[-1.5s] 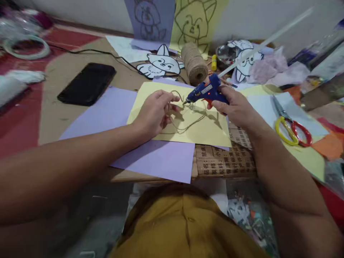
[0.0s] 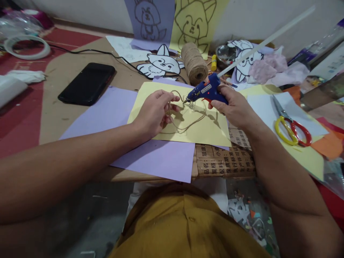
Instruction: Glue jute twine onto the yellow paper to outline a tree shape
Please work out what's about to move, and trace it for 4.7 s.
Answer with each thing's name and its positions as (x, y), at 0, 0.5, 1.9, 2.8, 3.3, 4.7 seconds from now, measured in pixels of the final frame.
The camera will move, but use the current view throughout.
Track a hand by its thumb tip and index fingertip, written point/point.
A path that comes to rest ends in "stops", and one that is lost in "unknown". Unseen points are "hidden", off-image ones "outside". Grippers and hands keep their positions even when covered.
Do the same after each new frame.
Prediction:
right hand: (208, 102)/(207, 97) (208, 104)/(207, 98) (209, 103)/(208, 98) (209, 107)/(209, 103) stops

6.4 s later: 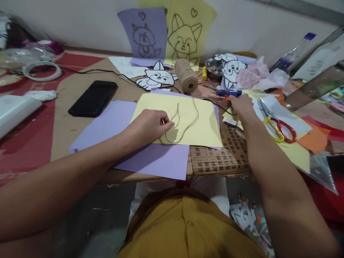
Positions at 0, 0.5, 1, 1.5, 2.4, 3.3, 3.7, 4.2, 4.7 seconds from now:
blue hot glue gun: (232, 94) (228, 99) stops
piece of jute twine: (178, 140) (177, 146) stops
left hand: (174, 123)/(168, 129) (174, 129)/(170, 132) (175, 132)/(169, 133) (173, 133)/(168, 134) (172, 134)/(167, 135) (173, 133)/(166, 137) (172, 132)/(166, 136) stops
right hand: (228, 97)/(231, 97) (190, 110)/(181, 104) (191, 115)/(177, 110) (188, 112)/(177, 113) (189, 117)/(177, 120) (190, 118)/(177, 122) (190, 116)/(176, 118) (189, 113)/(177, 113) (191, 114)/(176, 112)

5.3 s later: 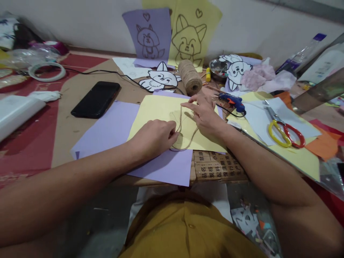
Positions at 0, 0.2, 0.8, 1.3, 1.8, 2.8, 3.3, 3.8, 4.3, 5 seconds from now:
blue hot glue gun: (234, 102) (234, 102) (233, 100) (258, 72) (257, 61) (210, 109) (206, 109) stops
piece of jute twine: (179, 149) (178, 149) (185, 147) (186, 148) (196, 120) (181, 108) stops
left hand: (175, 133)/(169, 137) (175, 133)/(169, 137) (175, 130)/(172, 134) (179, 139)/(177, 143) (180, 121)/(179, 119) (174, 108)/(177, 109) stops
right hand: (194, 113)/(180, 109) (194, 112)/(181, 108) (225, 98)/(233, 101) (244, 90)/(253, 89) (243, 87)/(251, 80) (213, 121)/(204, 108) (208, 121)/(202, 107) (207, 120)/(202, 107) (207, 121)/(202, 107) (207, 121)/(204, 112)

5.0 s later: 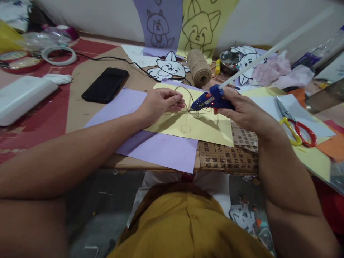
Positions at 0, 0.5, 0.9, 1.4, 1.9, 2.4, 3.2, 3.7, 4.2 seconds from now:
right hand: (215, 111)/(212, 103) (215, 112)/(209, 100) (215, 112)/(209, 99) (216, 111)/(209, 97) (216, 113)/(209, 101) (215, 113)/(208, 98) (215, 115)/(205, 101) (216, 114)/(205, 97) (216, 113)/(206, 95)

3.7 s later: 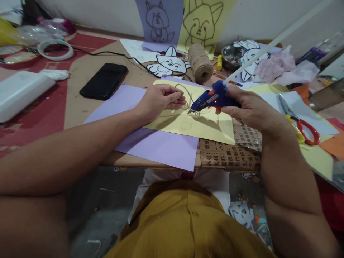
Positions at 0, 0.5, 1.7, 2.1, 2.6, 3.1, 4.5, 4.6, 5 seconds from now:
piece of jute twine: (190, 97) (190, 96) (188, 103) (188, 103) (189, 100) (188, 103) (188, 102) (188, 102) (189, 98)
right hand: (217, 111)/(206, 93) (217, 110)/(207, 91) (217, 114)/(207, 99) (217, 114)/(206, 99) (220, 114)/(209, 97) (217, 115)/(207, 101) (218, 115)/(207, 98) stops

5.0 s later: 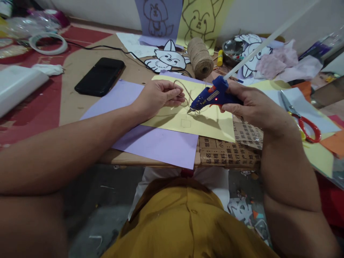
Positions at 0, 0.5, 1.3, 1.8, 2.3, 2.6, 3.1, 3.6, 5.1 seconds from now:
blue hot glue gun: (216, 93) (214, 94) (218, 88) (248, 73) (250, 79) (251, 81) (251, 87) stops
piece of jute twine: (189, 95) (188, 95) (190, 90) (193, 105) (196, 112) (201, 113) (197, 123) (194, 124) (192, 130)
left hand: (181, 91)/(182, 94) (181, 91)/(182, 94) (181, 91)/(182, 93) (183, 91)/(182, 95) (184, 97)/(187, 98) (188, 108)/(188, 109) (182, 120)/(185, 122) (179, 121)/(185, 125) (182, 125)/(186, 130)
right hand: (219, 110)/(207, 93) (218, 109)/(208, 93) (221, 105)/(214, 94) (257, 90)/(244, 85) unknown

